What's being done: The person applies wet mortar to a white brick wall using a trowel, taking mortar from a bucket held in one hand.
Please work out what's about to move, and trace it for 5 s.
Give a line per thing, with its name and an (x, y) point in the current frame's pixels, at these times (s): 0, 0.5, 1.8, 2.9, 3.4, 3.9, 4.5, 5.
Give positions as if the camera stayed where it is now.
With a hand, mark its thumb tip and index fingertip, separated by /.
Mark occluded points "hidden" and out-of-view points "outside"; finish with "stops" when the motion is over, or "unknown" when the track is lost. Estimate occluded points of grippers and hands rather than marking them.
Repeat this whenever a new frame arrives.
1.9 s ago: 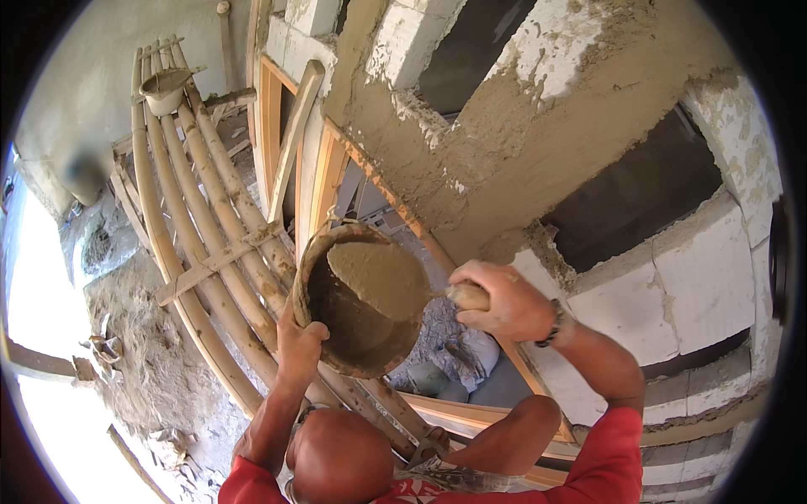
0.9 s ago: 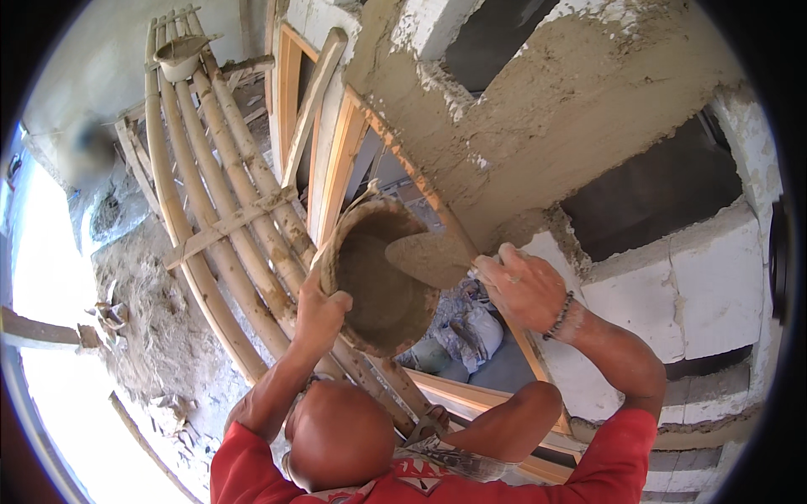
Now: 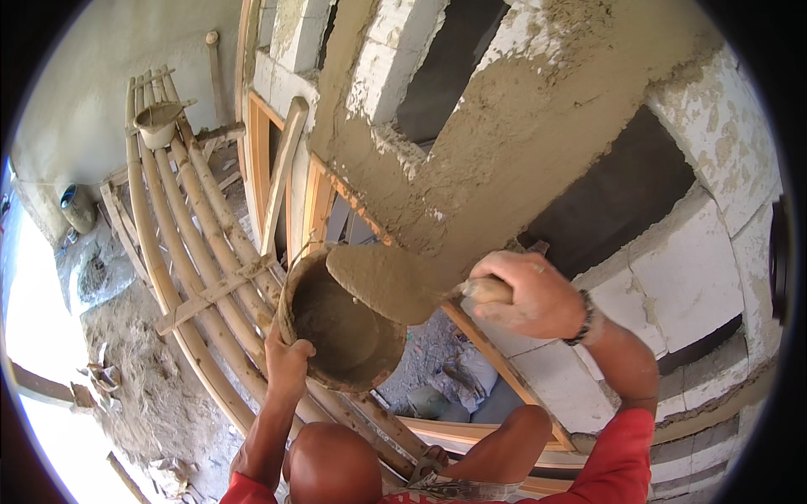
mortar-caked plastic bucket: (340, 321) (341, 326) (304, 322) (301, 347) (282, 358) stops
wooden-handled trowel: (410, 289) (651, 47) (340, 337) (426, 314) (427, 304) (432, 292) (463, 277) (375, 307)
left hand: (309, 346)/(302, 309) (309, 350)/(304, 317) (284, 351)/(273, 321) (279, 376)/(270, 353) (259, 392)/(249, 366) stops
right hand: (479, 308)/(479, 275) (661, 63)/(654, 57) (381, 352)/(375, 334) (455, 334)/(458, 319) (435, 326)/(438, 315) (441, 311)/(444, 304) (475, 298)/(480, 288) (420, 344)/(412, 318)

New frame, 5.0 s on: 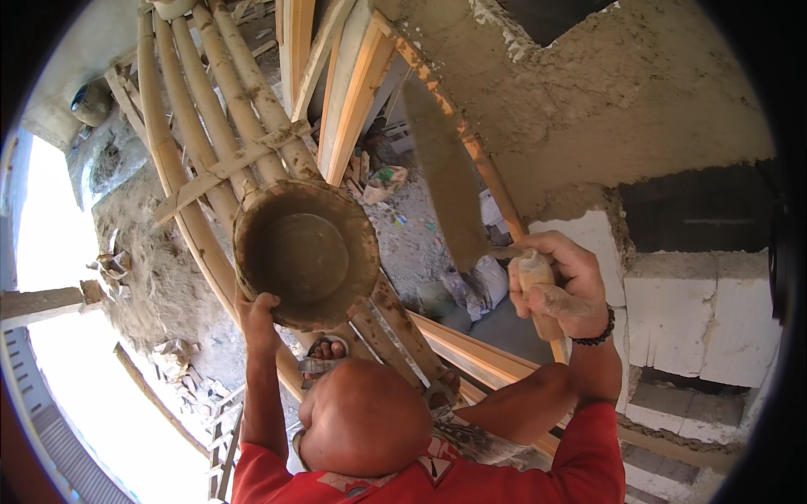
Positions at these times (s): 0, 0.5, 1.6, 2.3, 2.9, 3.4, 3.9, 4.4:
wooden-handled trowel: (467, 220) (334, 287) (471, 181) (481, 194) (426, 97) (436, 116) (396, 80) (386, 138)
left hand: (272, 299)/(261, 262) (272, 299)/(266, 267) (265, 307)/(261, 279) stops
right hand: (527, 296)/(511, 248) (369, 291)/(353, 294) (434, 195)/(441, 192) (446, 211)/(451, 206) (393, 118)/(401, 119) (404, 137)/(410, 138) (384, 98)/(393, 99) (386, 174)/(398, 163)

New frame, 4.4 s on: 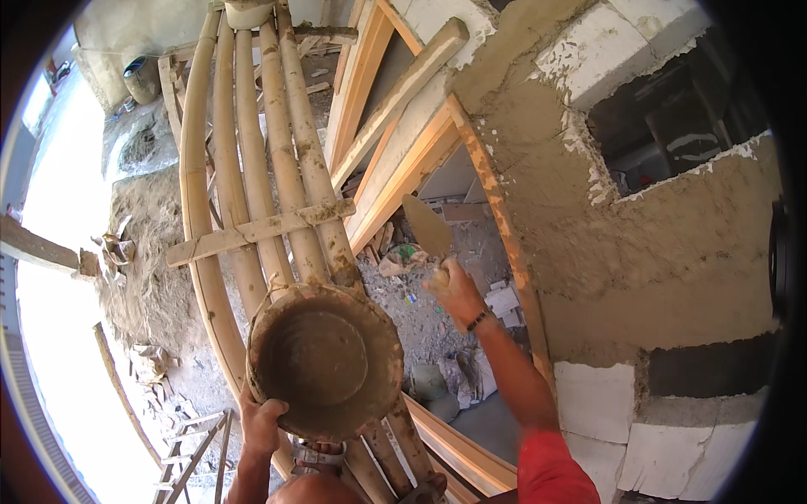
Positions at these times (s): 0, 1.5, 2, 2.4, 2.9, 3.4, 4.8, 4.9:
mortar-caked plastic bucket: (324, 362) (319, 294) (315, 309) (355, 298) (378, 267) (324, 275) (389, 256) (389, 254)
wooden-handled trowel: (434, 242) (482, 183) (641, 93) (446, 271) (424, 273) (575, 81) (488, 239) (517, 208)
left hand: (281, 406)/(278, 371) (279, 344)/(273, 302) (278, 353)/(271, 306) (328, 328)/(320, 296) (327, 313)/(321, 252) (279, 320)/(276, 274) (337, 298)/(334, 260) (330, 299)/(329, 262)
right hand: (426, 282)/(439, 271) (585, 263)/(590, 210) (674, 134)/(665, 123) (494, 308)/(491, 279) (472, 327)/(480, 282) (671, 134)/(656, 140) (559, 302)/(565, 265) (610, 279)/(620, 240)

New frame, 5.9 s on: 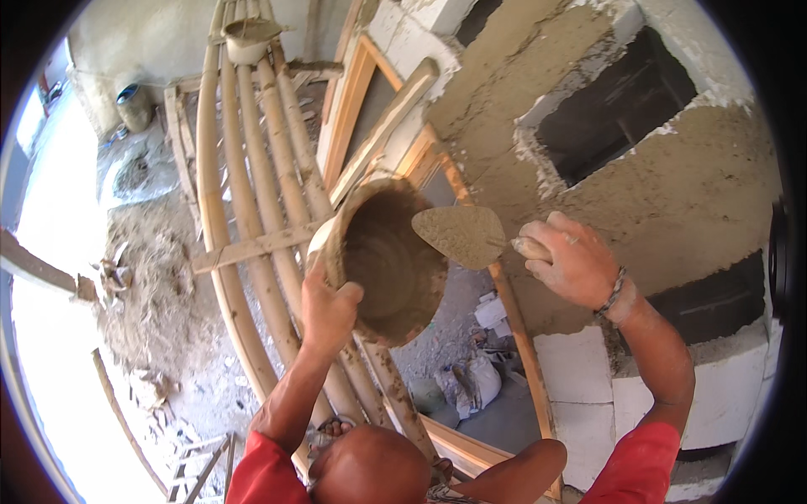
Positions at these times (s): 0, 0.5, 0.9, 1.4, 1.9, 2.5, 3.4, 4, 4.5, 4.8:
mortar-caked plastic bucket: (381, 261) (438, 222) (553, 75) outside (647, 295) hidden hidden hidden hidden hidden
wooden-handled trowel: (480, 239) (453, 267) (571, 149) outside hidden (640, 481) outside hidden outside outside
left hand: (353, 291)/(347, 248) (397, 263)/(386, 221) (517, 117)/(471, 75) outside unknown
right hand: (534, 255)/(533, 234) (492, 296)/(489, 268) (638, 213)/(628, 167) unknown

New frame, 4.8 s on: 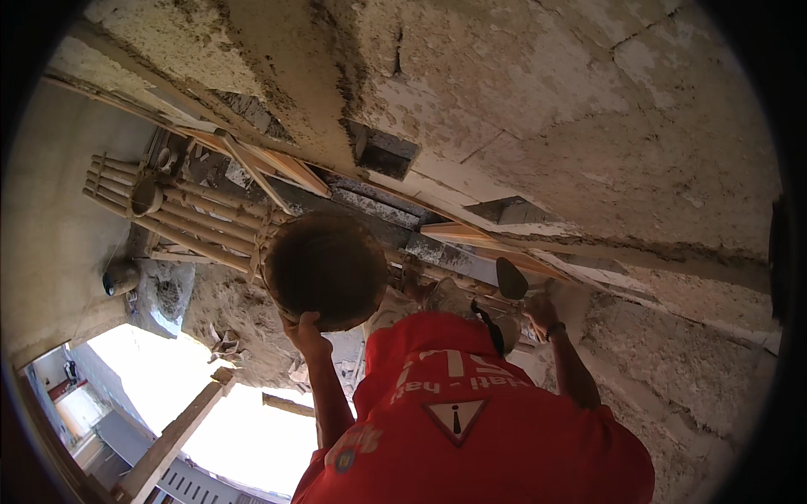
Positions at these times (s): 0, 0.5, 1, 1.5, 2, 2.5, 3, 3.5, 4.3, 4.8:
mortar-caked plastic bucket: (324, 271) (328, 264) (373, 273) (452, 293) (459, 298) (435, 304) (436, 295) (443, 307) (427, 304) (400, 319)
wooden-handled trowel: (517, 290) (534, 332) (528, 295) (499, 258) hidden hidden hidden hidden (453, 298) (481, 301)
left hand: (314, 314)/(294, 294) (309, 305)/(293, 284) (363, 315)/(342, 294) (447, 332)/(419, 309) (448, 323)/(415, 310) (437, 327)/(410, 314) (434, 330)/(399, 316) (440, 340)/(411, 319) (421, 344)/(391, 321) (401, 357)/(374, 338)
right hand: (522, 314)/(524, 307) (530, 350)/(535, 346) (539, 308)/(541, 301) (531, 261)/(526, 255) (486, 264)/(481, 257) (489, 299)/(482, 293) (477, 272)/(474, 261) (501, 269)/(490, 259) (486, 305)/(483, 286) (535, 296)/(525, 276)

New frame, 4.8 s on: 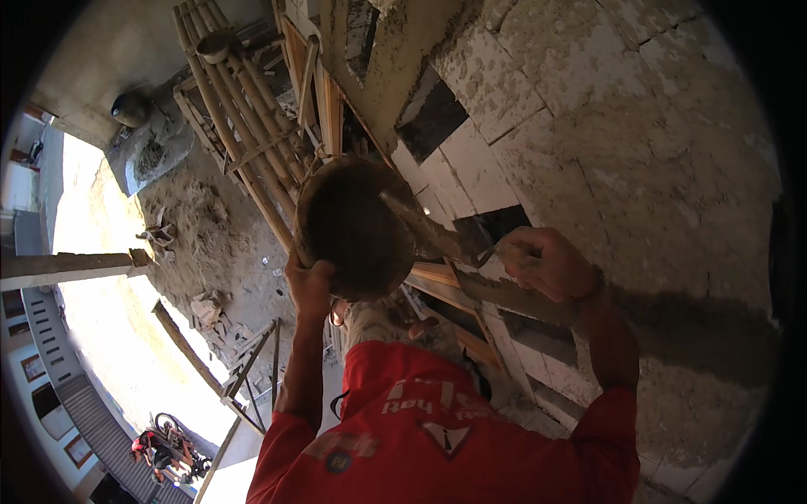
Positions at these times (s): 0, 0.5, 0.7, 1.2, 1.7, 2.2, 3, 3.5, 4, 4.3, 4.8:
mortar-caked plastic bucket: (356, 228) (386, 238) (411, 233) (409, 226) (376, 221) (417, 215) (356, 185) (348, 188) (393, 181) (368, 167) (334, 176)
wooden-handled trowel: (451, 244) (493, 242) (454, 235) (436, 248) (601, 136) (489, 206) (422, 204) (566, 129) (418, 215) (403, 189) (513, 84)
left hand: (328, 264)/(316, 232) (355, 271)/(345, 234) (379, 264)/(370, 224) (368, 259)/(363, 221) (340, 255)/(331, 214) (389, 244)/(382, 201) (326, 221)/(320, 185) (318, 218)/(311, 185) (362, 208)/(352, 171) (328, 201)/(323, 163) (304, 210)/(297, 177)
right hand: (510, 265)/(506, 248) (531, 276)/(535, 247) (480, 260)/(483, 243) (480, 284)/(481, 252) (625, 173)/(635, 156) (524, 242)/(525, 222) (498, 243)/(496, 213) (589, 154)/(599, 132) (441, 234)/(439, 216) (451, 227)/(450, 199) (543, 97)/(551, 87)

